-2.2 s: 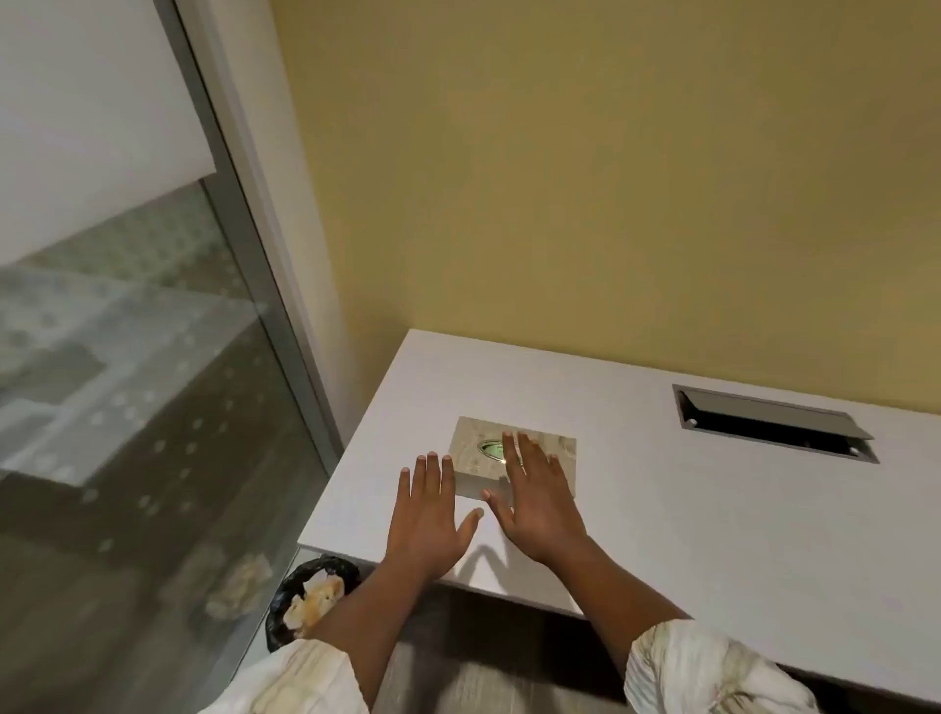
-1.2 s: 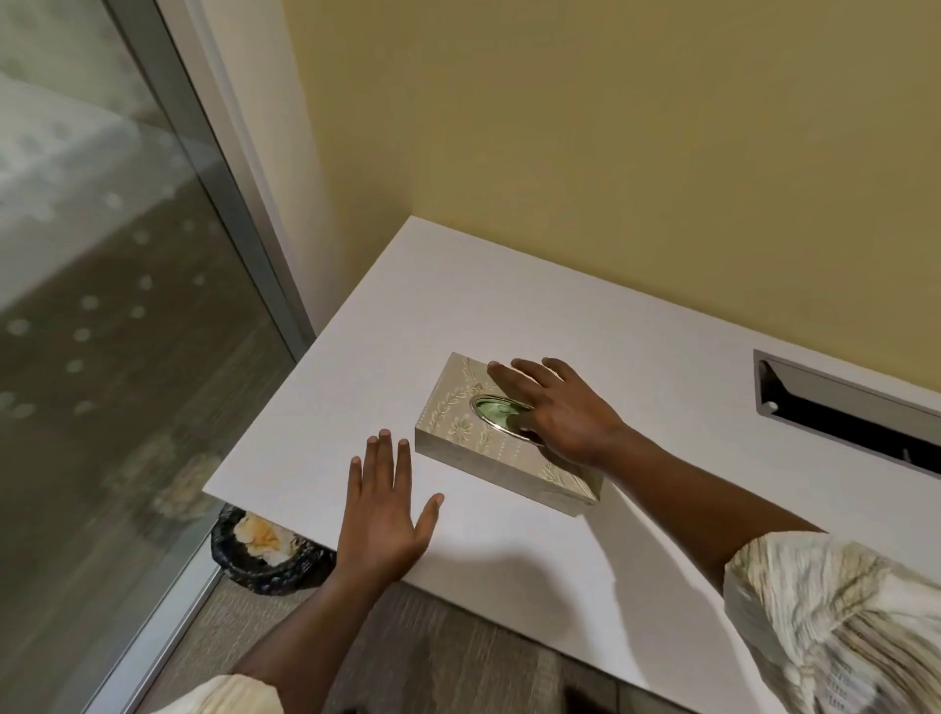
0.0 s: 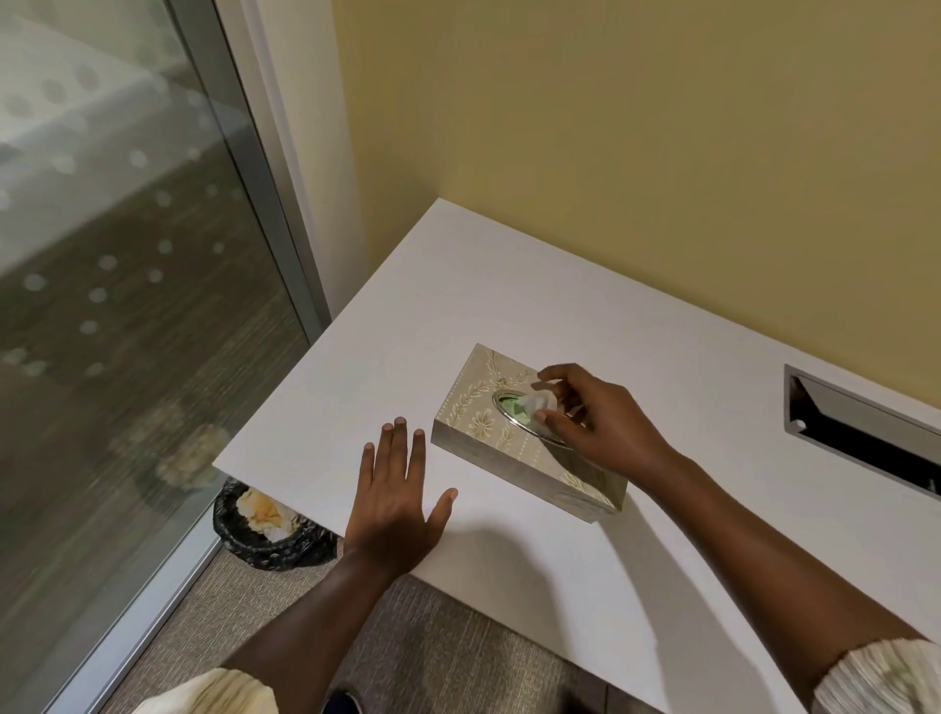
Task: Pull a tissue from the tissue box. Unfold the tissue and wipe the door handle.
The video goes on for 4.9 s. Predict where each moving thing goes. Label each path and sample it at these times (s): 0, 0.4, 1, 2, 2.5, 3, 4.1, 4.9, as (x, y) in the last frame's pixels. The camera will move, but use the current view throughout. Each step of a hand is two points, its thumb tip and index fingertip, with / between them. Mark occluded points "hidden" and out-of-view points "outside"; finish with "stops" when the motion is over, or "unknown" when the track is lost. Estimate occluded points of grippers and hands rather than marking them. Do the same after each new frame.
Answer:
white tissue: (538, 403) (536, 369) (464, 388) outside outside hidden hidden hidden
left hand: (449, 488)/(414, 436) (447, 487)/(413, 438) (449, 338)/(445, 309) outside unknown
right hand: (542, 412)/(541, 389) (569, 342)/(563, 348) (501, 360)/(474, 357) outside unknown

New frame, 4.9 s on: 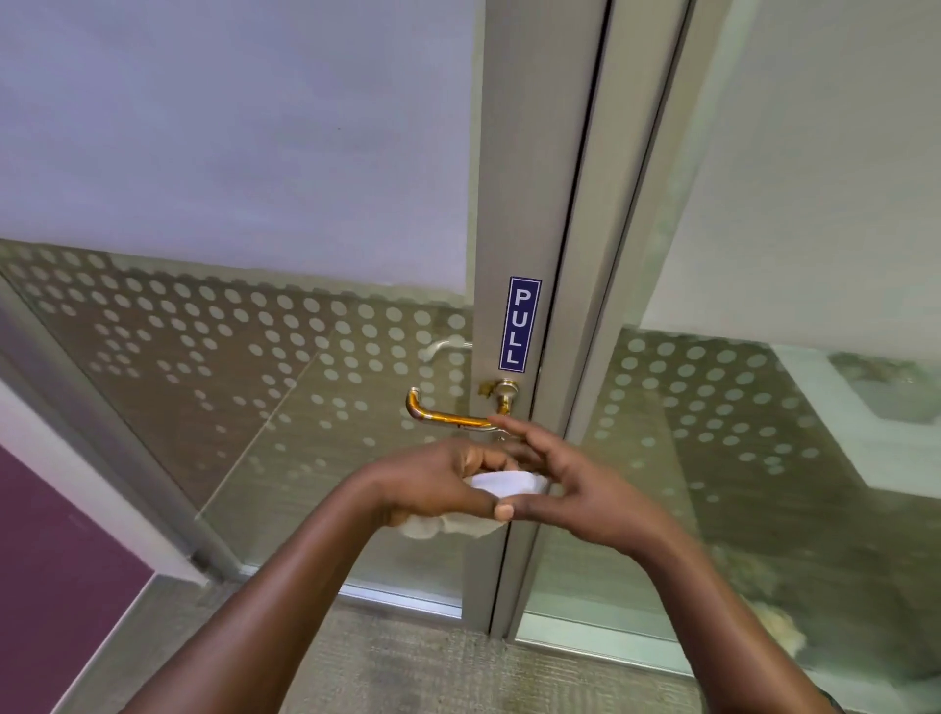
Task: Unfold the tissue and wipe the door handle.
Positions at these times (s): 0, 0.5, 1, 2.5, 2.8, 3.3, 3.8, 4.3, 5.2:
white tissue: (497, 489) (456, 479) (446, 442) (455, 409) (452, 423) (421, 414) (486, 420) (481, 418) (404, 410)
left hand: (508, 508)/(521, 490) (421, 504)/(412, 500) (395, 401)/(396, 416) (393, 382)/(397, 365) (393, 391)/(395, 379) (385, 379)/(391, 363) (482, 284)/(517, 240) (492, 294)/(522, 243) (491, 295)/(519, 242)
right hand: (495, 509)/(488, 424) (491, 445)/(493, 455) (501, 425)/(498, 435) (519, 383)/(513, 378) (512, 389)/(509, 387) (432, 413)/(446, 391) (406, 405)/(426, 419) (416, 410)/(429, 409) (407, 390)/(442, 432)

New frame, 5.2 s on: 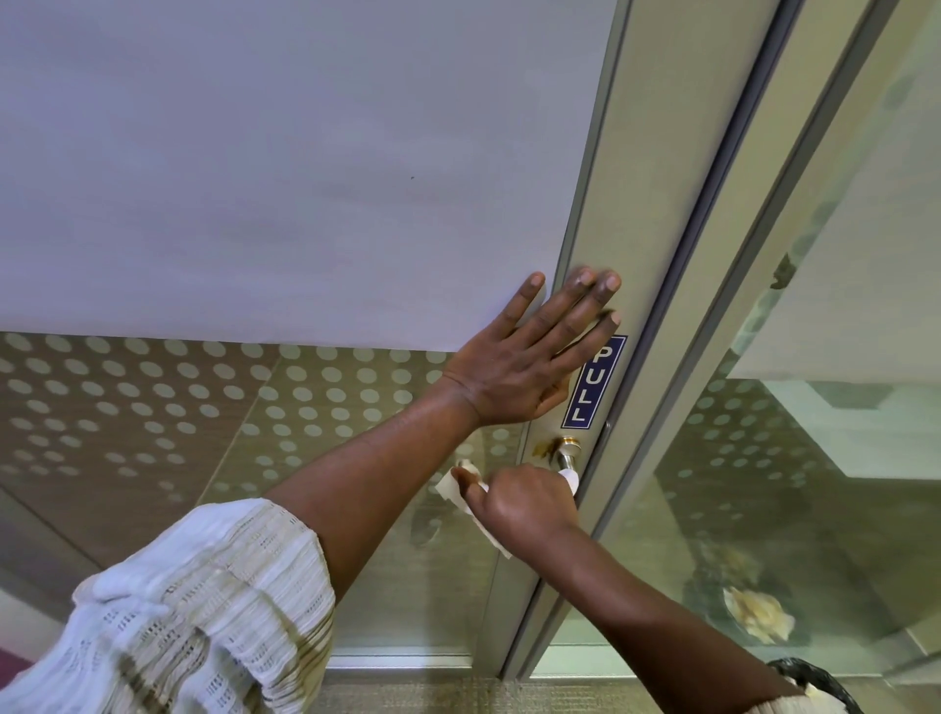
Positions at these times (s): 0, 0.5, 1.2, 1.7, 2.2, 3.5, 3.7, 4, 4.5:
white tissue: (459, 489) (542, 495) (481, 512) (549, 481) (533, 488) (573, 534) (588, 468) (566, 446) (574, 446)
right hand: (463, 466)/(504, 507) (462, 462)/(480, 460) (476, 491)/(511, 500) (473, 509)/(481, 479) (550, 510)/(533, 472) (587, 508)/(589, 500) (593, 461)/(593, 438) (573, 458)/(568, 433) (586, 468)/(578, 440)

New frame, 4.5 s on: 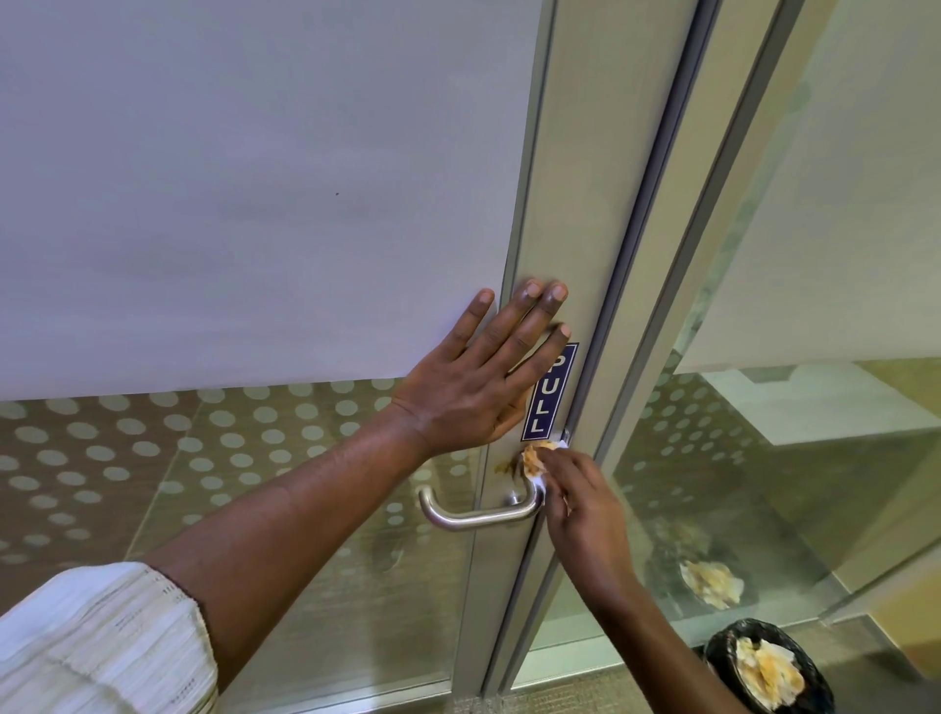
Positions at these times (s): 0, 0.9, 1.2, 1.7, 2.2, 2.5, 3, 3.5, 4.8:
white tissue: (535, 458) (518, 499) (497, 493) (503, 466) (504, 464) (504, 493) (557, 471) (498, 479) (507, 489)
right hand: (549, 478)/(539, 451) (514, 562)/(514, 502) (453, 558)/(476, 513) (444, 518)/(484, 470) (437, 511)/(476, 470) (473, 555)/(489, 510) (542, 532)/(541, 475) (500, 478)/(491, 468) (512, 499)/(511, 484)

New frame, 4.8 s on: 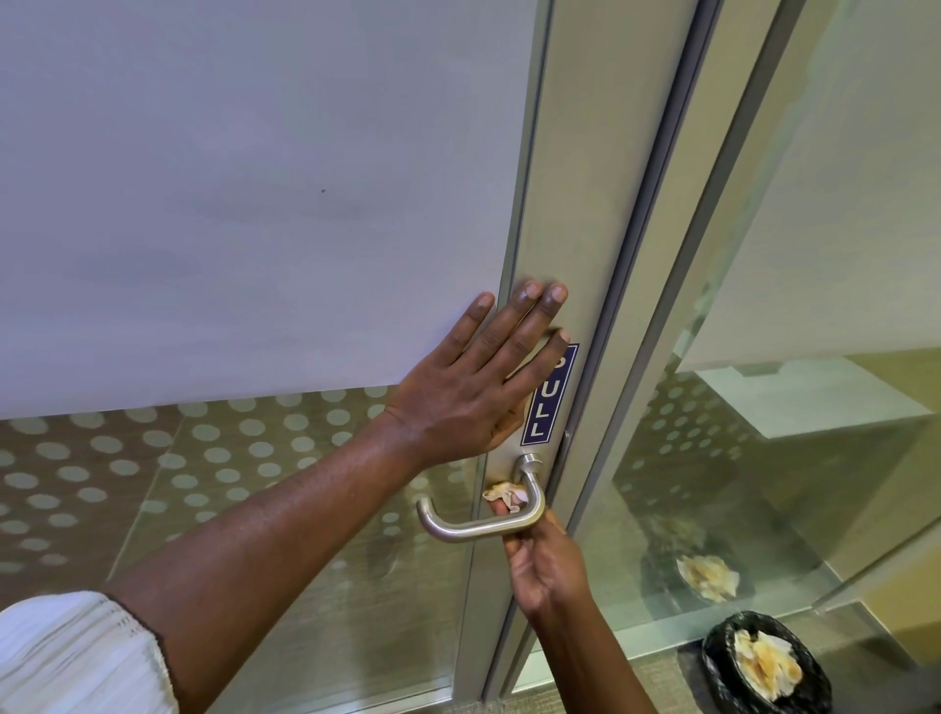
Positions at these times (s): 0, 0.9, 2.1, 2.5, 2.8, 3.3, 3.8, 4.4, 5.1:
white tissue: (507, 495) (514, 456) (550, 471) (520, 497) (506, 495) (546, 499) (500, 502) (488, 496) (535, 512)
right hand: (513, 505)/(511, 490) (516, 479)/(506, 471) (549, 474)/(546, 460) (525, 497)/(520, 488) (512, 503)/(501, 484) (546, 507)/(538, 492) (488, 549)/(487, 512) (455, 562)/(474, 519) (544, 506)/(534, 496)

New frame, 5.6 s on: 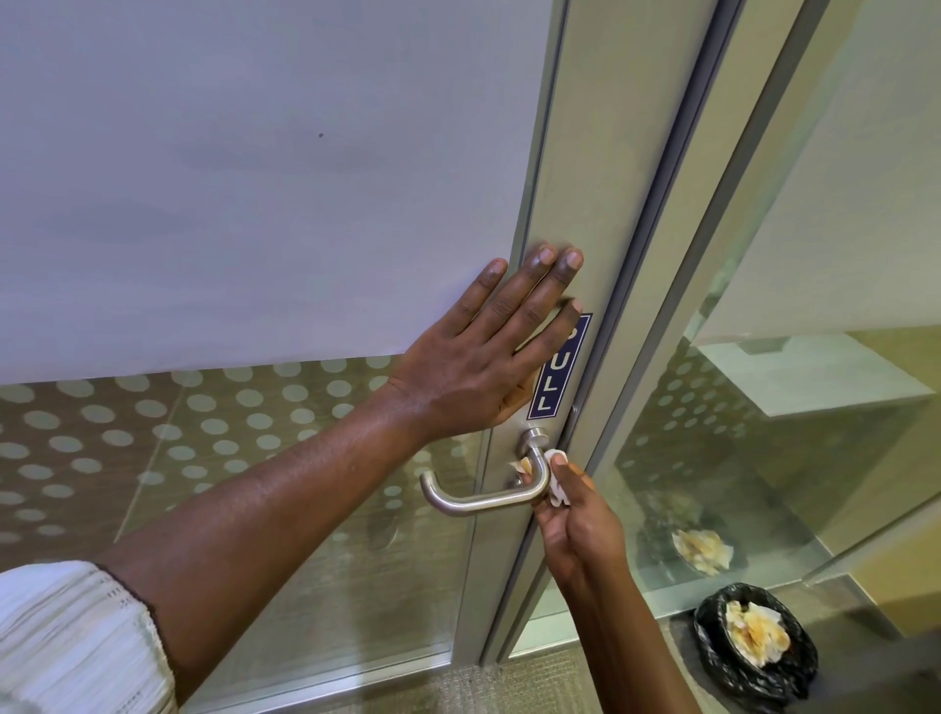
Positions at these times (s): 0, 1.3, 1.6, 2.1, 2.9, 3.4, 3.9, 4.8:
white tissue: (547, 474) (420, 475) (481, 531) (494, 471) (423, 470) (554, 451) (553, 509) (847, 551)
left hand: (523, 338)/(562, 275) (526, 339)/(560, 276) (520, 339)/(562, 276) (521, 341)/(562, 278) (525, 339)/(561, 277) (524, 341)/(556, 277) (527, 343)/(564, 280) (779, 487)/(797, 413)
right hand: (548, 464)/(542, 458) (439, 475)/(427, 460) (485, 526)/(479, 512) (490, 502)/(482, 498) (439, 465)/(429, 470) (548, 482)/(542, 470) (548, 515)/(539, 519) (863, 563)/(851, 551)

